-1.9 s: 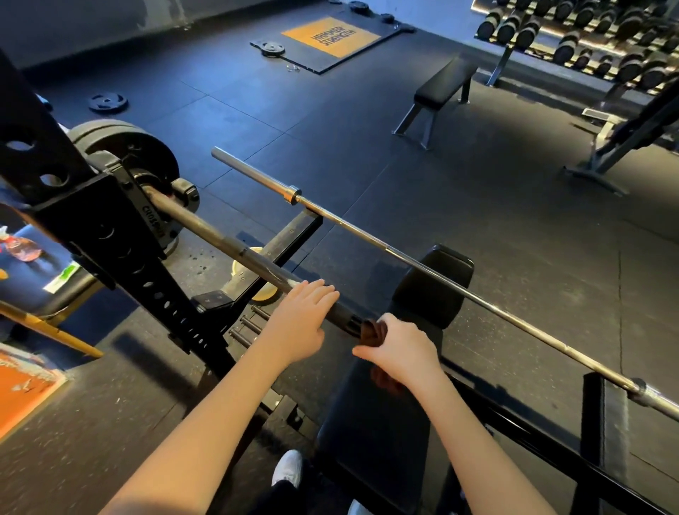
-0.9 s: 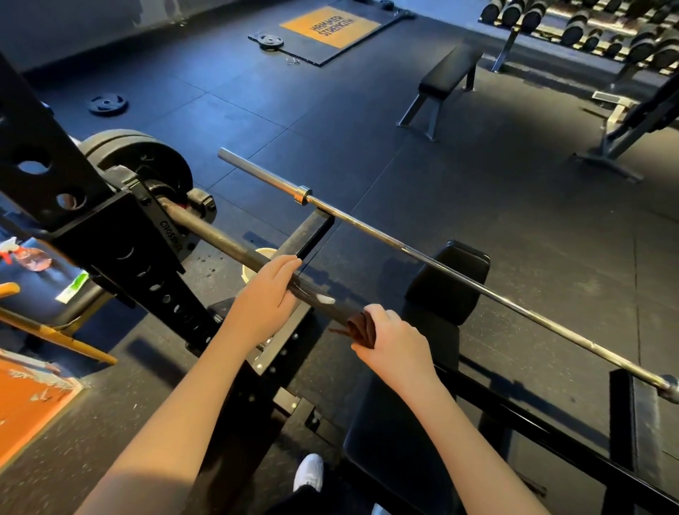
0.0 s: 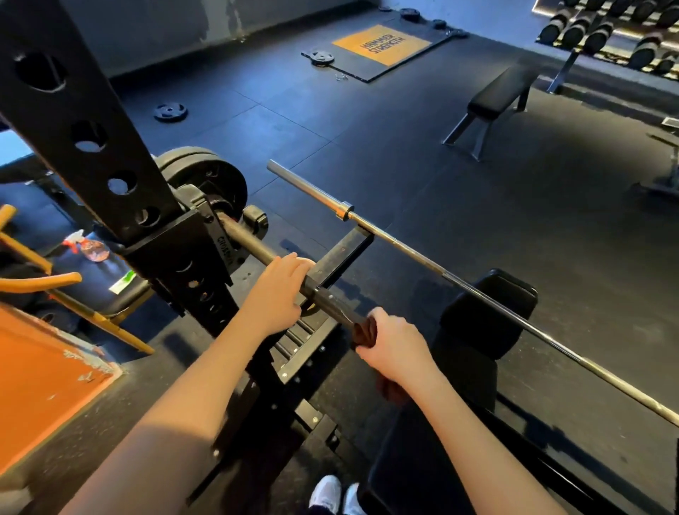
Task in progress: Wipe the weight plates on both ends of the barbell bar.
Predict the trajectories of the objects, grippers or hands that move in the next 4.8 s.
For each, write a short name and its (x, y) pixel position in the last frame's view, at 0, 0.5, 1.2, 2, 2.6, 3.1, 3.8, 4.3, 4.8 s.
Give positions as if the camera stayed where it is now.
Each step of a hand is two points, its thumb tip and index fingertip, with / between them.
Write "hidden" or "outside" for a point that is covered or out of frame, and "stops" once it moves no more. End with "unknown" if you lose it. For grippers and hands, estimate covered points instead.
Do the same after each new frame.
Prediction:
brown cleaning cloth: (366, 334) (390, 347) (319, 314) (314, 310) (343, 312) (368, 330) (355, 326) (374, 336) (381, 343)
dark barbell loaded with black plates: (342, 313) (342, 313) (342, 313) (342, 313) (342, 313) (342, 313) (340, 324) (352, 335) (351, 337)
left hand: (294, 302)/(312, 266) (302, 282)/(307, 264) (291, 259)/(301, 259) (287, 257)/(304, 257) (287, 261)/(303, 256) (292, 282)/(305, 258) (317, 294)/(313, 285) (314, 289)/(305, 289) (309, 297)/(304, 291)
right hand: (354, 342)/(364, 320) (377, 340)/(382, 330) (312, 267)/(312, 283) (307, 261)/(311, 280) (336, 301)/(344, 305) (348, 334)/(362, 322) (344, 332)/(357, 315) (361, 344)/(371, 331) (370, 351)/(380, 337)

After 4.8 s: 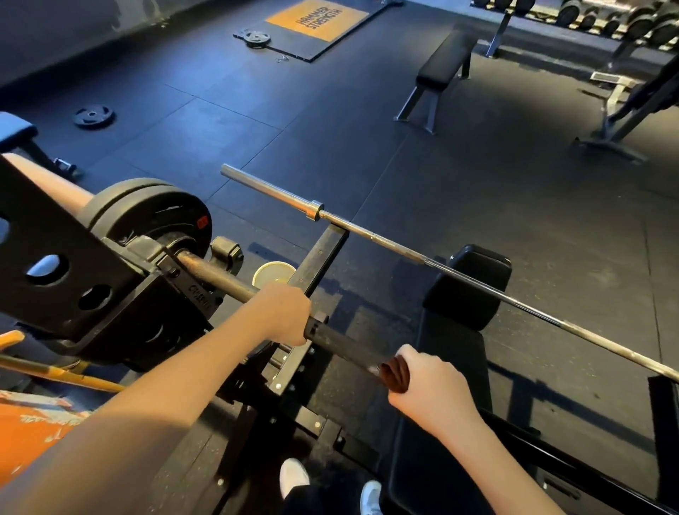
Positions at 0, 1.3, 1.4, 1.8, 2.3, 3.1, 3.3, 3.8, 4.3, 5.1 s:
brown cleaning cloth: (395, 374) (392, 350) (375, 348) (357, 364) (347, 340) (386, 368) (327, 335) (325, 336) (360, 355) (384, 370)
dark barbell loaded with black plates: (348, 348) (341, 347) (333, 344) (318, 334) (317, 331) (333, 341) (302, 327) (291, 323) (303, 336) (349, 345)
left hand: (305, 330)/(297, 324) (304, 325)/(293, 317) (309, 322)/(295, 316) (296, 318)/(290, 321) (296, 336)/(302, 321) (296, 316)/(290, 320) (295, 320)/(291, 322) (291, 314)/(285, 310) (279, 321)/(275, 317) (307, 332)/(303, 325)
right hand: (385, 385)/(393, 367) (380, 326)/(384, 319) (356, 350)/(362, 342) (348, 324)/(342, 342) (342, 330)/(342, 333) (380, 358)/(383, 358) (320, 324)/(327, 325) (318, 328)/(328, 325) (353, 345)/(360, 343) (377, 362)/(378, 358)

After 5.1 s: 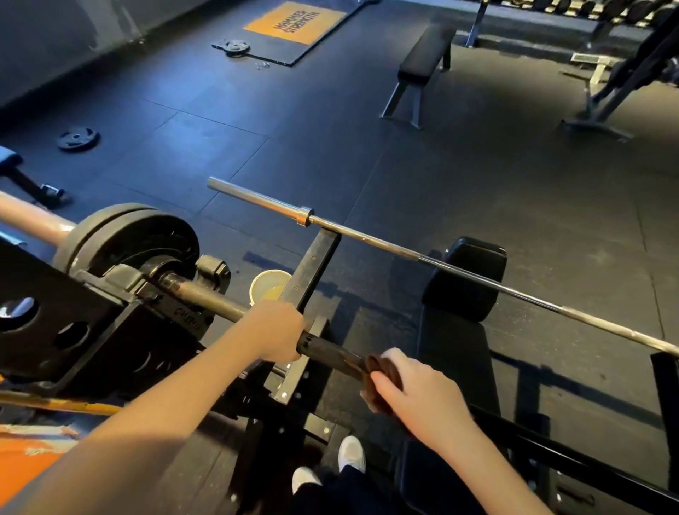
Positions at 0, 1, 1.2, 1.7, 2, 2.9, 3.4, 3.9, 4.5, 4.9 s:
brown cleaning cloth: (379, 377) (368, 382) (364, 367) (331, 346) (400, 376) (365, 382) (361, 370) (356, 368) (327, 346) (353, 332)
dark barbell loaded with black plates: (337, 358) (327, 350) (330, 351) (313, 345) (343, 357) (329, 350) (327, 348) (322, 347) (304, 341) (314, 345)
left hand: (300, 344)/(296, 337) (293, 335)/(289, 337) (301, 345)/(298, 339) (307, 337)/(300, 327) (309, 338)/(299, 332) (297, 299)/(285, 312) (303, 300)/(285, 314) (303, 295)/(279, 322) stops
right hand: (371, 370)/(373, 365) (352, 334)/(352, 347) (356, 363)/(360, 347) (325, 332)/(330, 331) (396, 365)/(400, 367) (375, 316)/(375, 334) (368, 315)/(372, 330) (369, 311)/(370, 320) (309, 354)/(323, 328) (350, 313)/(362, 279)

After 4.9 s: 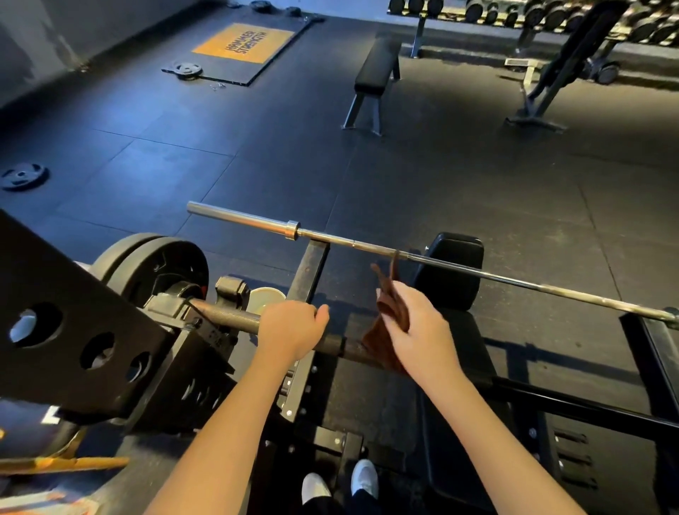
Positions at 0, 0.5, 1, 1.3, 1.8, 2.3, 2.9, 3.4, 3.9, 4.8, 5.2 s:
brown cleaning cloth: (386, 329) (357, 341) (360, 337) (354, 337) (358, 348) (350, 346) (345, 349) (348, 349) (384, 361) (381, 364) (401, 359)
dark barbell loaded with black plates: (345, 348) (333, 340) (337, 343) (332, 343) (332, 341) (331, 339) (334, 344) (339, 344) (387, 358) stops
left hand: (322, 302)/(307, 327) (319, 302)/(307, 331) (315, 300)/(308, 321) (315, 305)/(307, 329) (316, 305)/(307, 330) (317, 303)/(309, 322) (319, 309)/(307, 328) (320, 302)/(307, 330) (342, 312)/(337, 326) (337, 312)/(329, 330) (335, 308)/(326, 327)
right hand: (381, 311)/(386, 278) (342, 351)/(341, 332) (346, 352)/(342, 318) (343, 344)/(351, 343) (348, 350)/(344, 333) (343, 336)/(348, 332) (342, 341)/(343, 331) (340, 353)/(343, 343) (380, 370)/(387, 348) (377, 360)/(383, 352) (404, 320)/(400, 330)

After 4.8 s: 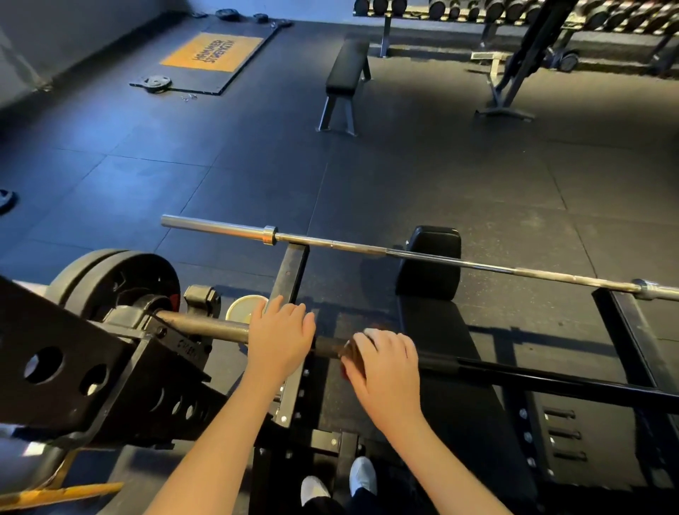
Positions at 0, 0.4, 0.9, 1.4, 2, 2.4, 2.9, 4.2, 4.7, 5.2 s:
brown cleaning cloth: (352, 356) (370, 349) (395, 353) (352, 352) (384, 355) (414, 362) (375, 352) (385, 348) (410, 344) (385, 366)
left hand: (307, 310)/(302, 328) (305, 306)/(299, 326) (304, 308)/(300, 327) (304, 310)/(301, 328) (304, 312)/(300, 333) (304, 312)/(300, 337) (286, 336)/(291, 342) (291, 339)/(291, 344) (306, 315)/(299, 342) (279, 330)/(279, 333)
right hand: (347, 352)/(354, 344) (370, 311)/(369, 321) (392, 315)/(390, 316) (349, 342)/(353, 337) (378, 328)/(380, 328) (395, 319)/(404, 333) (368, 341)/(373, 336) (374, 342)/(377, 339) (400, 384)/(398, 346) (382, 377)/(383, 339)

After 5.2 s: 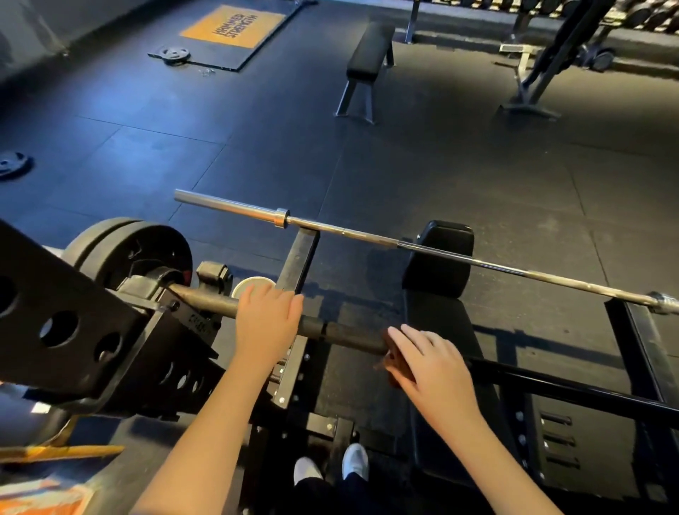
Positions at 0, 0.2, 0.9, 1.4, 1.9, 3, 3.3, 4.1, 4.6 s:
brown cleaning cloth: (395, 359) (338, 332) (343, 338) (310, 332) (306, 332) (269, 329) (238, 319) (319, 336) (381, 352)
left hand: (288, 314)/(289, 317) (293, 293)/(293, 305) (281, 307)/(288, 302) (257, 297)/(257, 270) (233, 311)/(224, 285) (191, 338)/(184, 293) (194, 342)/(183, 300) (206, 336)/(180, 292) (291, 352)/(276, 305)
right hand: (390, 369)/(394, 331) (339, 345)/(345, 321) (340, 354)/(349, 321) (302, 332)/(305, 293) (293, 334)/(296, 307) (257, 327)/(265, 304) (227, 319)/(234, 304) (315, 348)/(311, 308) (367, 357)/(363, 318)

